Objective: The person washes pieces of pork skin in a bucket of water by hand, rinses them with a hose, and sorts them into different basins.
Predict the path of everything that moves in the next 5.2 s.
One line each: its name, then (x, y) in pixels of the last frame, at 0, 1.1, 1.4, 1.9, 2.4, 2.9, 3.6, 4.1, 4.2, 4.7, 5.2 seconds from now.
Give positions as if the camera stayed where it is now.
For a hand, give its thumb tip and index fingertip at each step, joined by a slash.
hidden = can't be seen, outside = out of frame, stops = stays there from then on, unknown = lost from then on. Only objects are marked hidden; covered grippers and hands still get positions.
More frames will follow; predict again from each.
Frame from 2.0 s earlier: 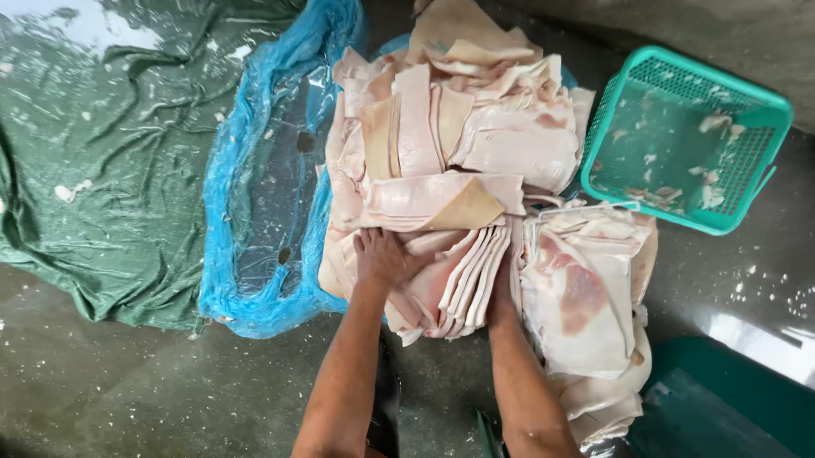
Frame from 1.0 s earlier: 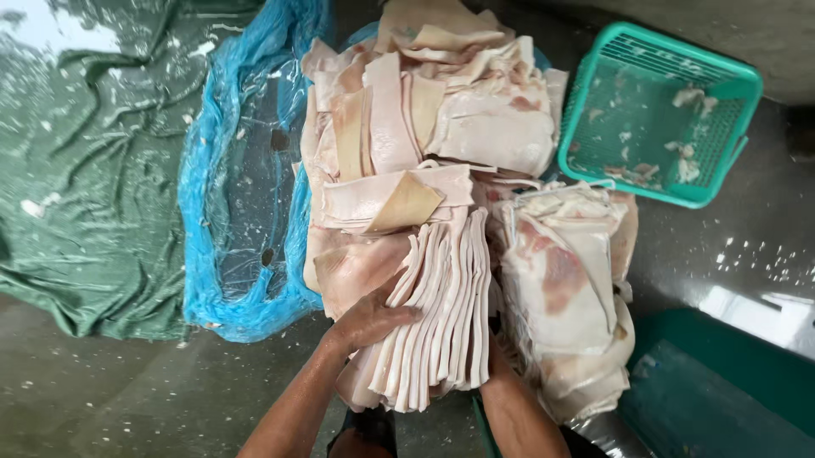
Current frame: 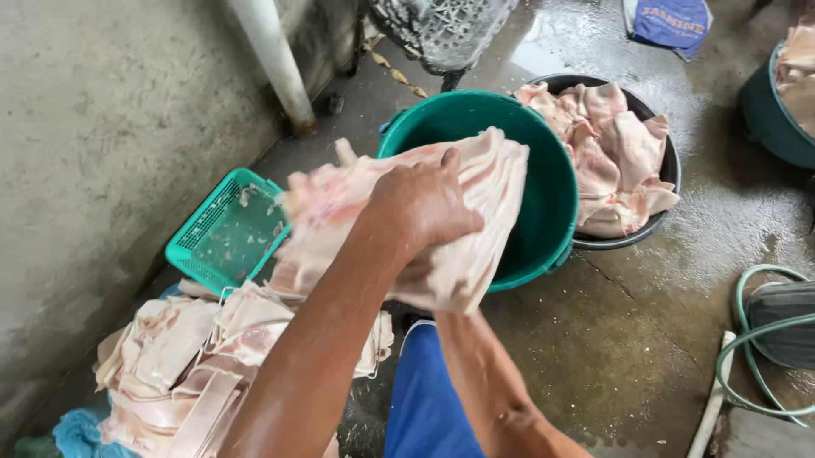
stack of folded pork skin sheets: (414, 223) (458, 186) stops
bundle of pink and tan pork skin strips: (176, 410) (176, 410) (176, 410) (176, 410) (171, 409) (185, 402) (220, 427) (230, 452) (221, 452) (209, 408) (387, 238)
left hand: (467, 221)/(449, 159) (480, 194)/(470, 153) (433, 211)/(414, 169) (182, 421)/(137, 437) (159, 453)/outside (177, 436)/outside (217, 457)/outside outside outside outside/(150, 448) (358, 255)/(358, 233)
right hand: (474, 216)/(435, 195) (503, 173)/(491, 168) (441, 188)/(425, 178) (201, 362)/(197, 333) (189, 405)/(173, 377) (174, 412)/(184, 390) (197, 450)/(198, 433) outside/(199, 450) outside (165, 393)/(186, 397) (421, 199)/(400, 208)

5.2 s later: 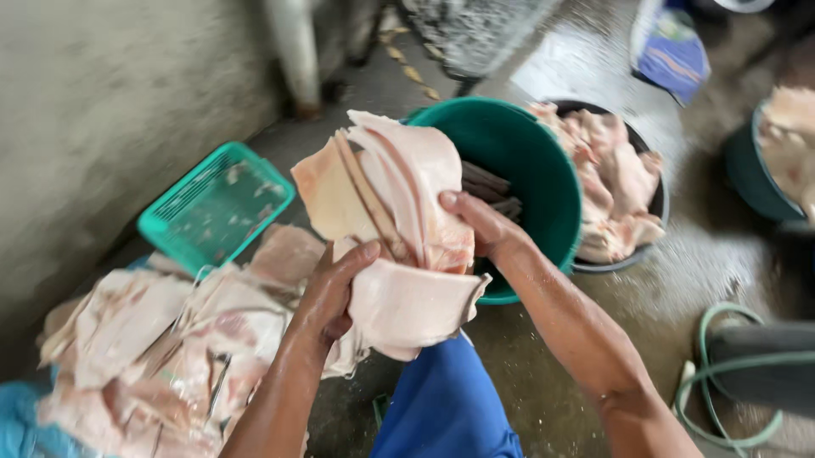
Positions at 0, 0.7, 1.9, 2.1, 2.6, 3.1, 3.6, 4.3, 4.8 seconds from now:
bundle of pink and tan pork skin strips: (395, 232) (476, 229) hidden hidden hidden hidden hidden hidden hidden
bunch of loose pork skin pieces: (231, 433) (231, 433) (231, 433) (269, 428) (229, 402) (224, 417) (185, 423) (183, 413) (196, 421)
left hand: (375, 247)/(372, 221) (476, 237)/(434, 216) outside/(226, 452) (281, 441)/(250, 440) (227, 420)/(225, 430) (192, 440)/outside (171, 455)/outside (192, 428)/(167, 444) (191, 445)/(180, 443)
right hand: (446, 194)/(416, 201) (490, 234)/(479, 233) (288, 417)/(315, 383) (294, 405)/(322, 382) (266, 372)/(264, 360) (243, 379)/(252, 373) (203, 382)/(216, 347) (181, 384)/(185, 383) (218, 398)/(214, 404)

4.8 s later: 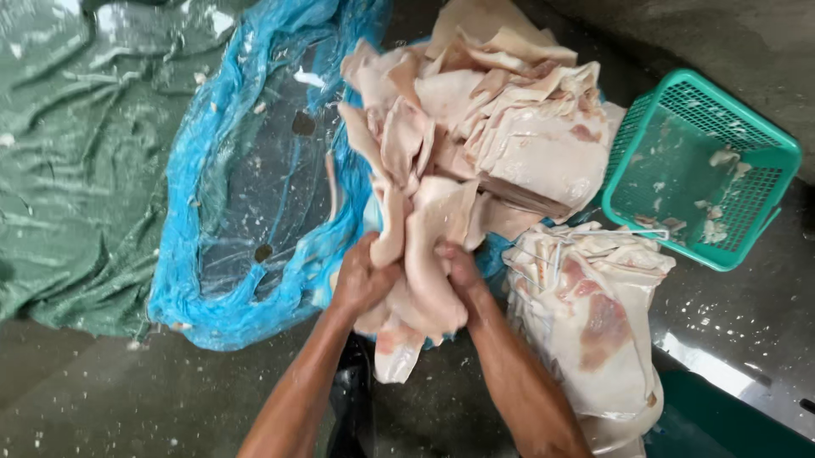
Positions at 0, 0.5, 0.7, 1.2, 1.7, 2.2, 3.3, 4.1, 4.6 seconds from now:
bunch of loose pork skin pieces: (414, 248) (390, 357) (390, 384) outside outside outside stops
pork skin piece with red patch: (397, 352) (397, 352) (397, 352) (397, 352) (397, 352) (397, 352) (380, 293) (417, 304) outside
left hand: (397, 269)/(393, 244) (367, 402)/(358, 330) (362, 455)/(356, 374) unknown
right hand: (438, 259)/(421, 247) (410, 381)/(385, 370) (405, 409)/(375, 395) outside outside outside (389, 308)/(411, 307) (439, 361)/(443, 322) outside

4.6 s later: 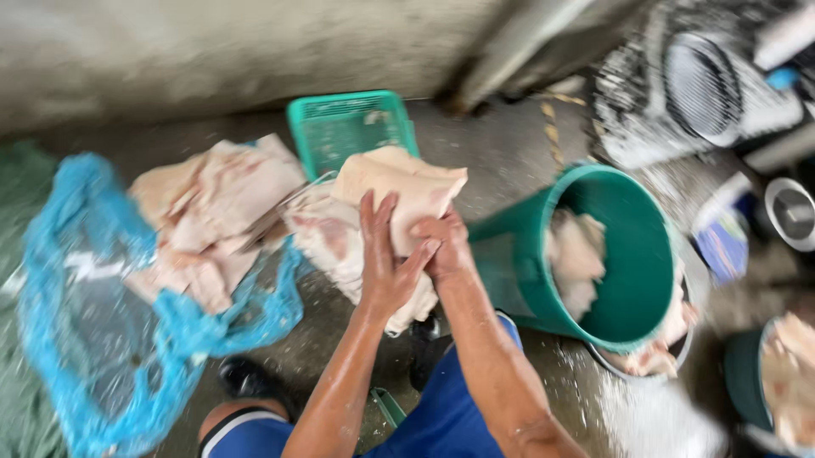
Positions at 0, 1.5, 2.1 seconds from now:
pork skin piece with red patch: (397, 191) (610, 228) (610, 228)
left hand: (430, 246)/(393, 199) (561, 329)/(550, 310) (570, 325)/(560, 307)
right hand: (423, 230)/(417, 191) (614, 317)/(616, 324) (613, 316)/(615, 323)

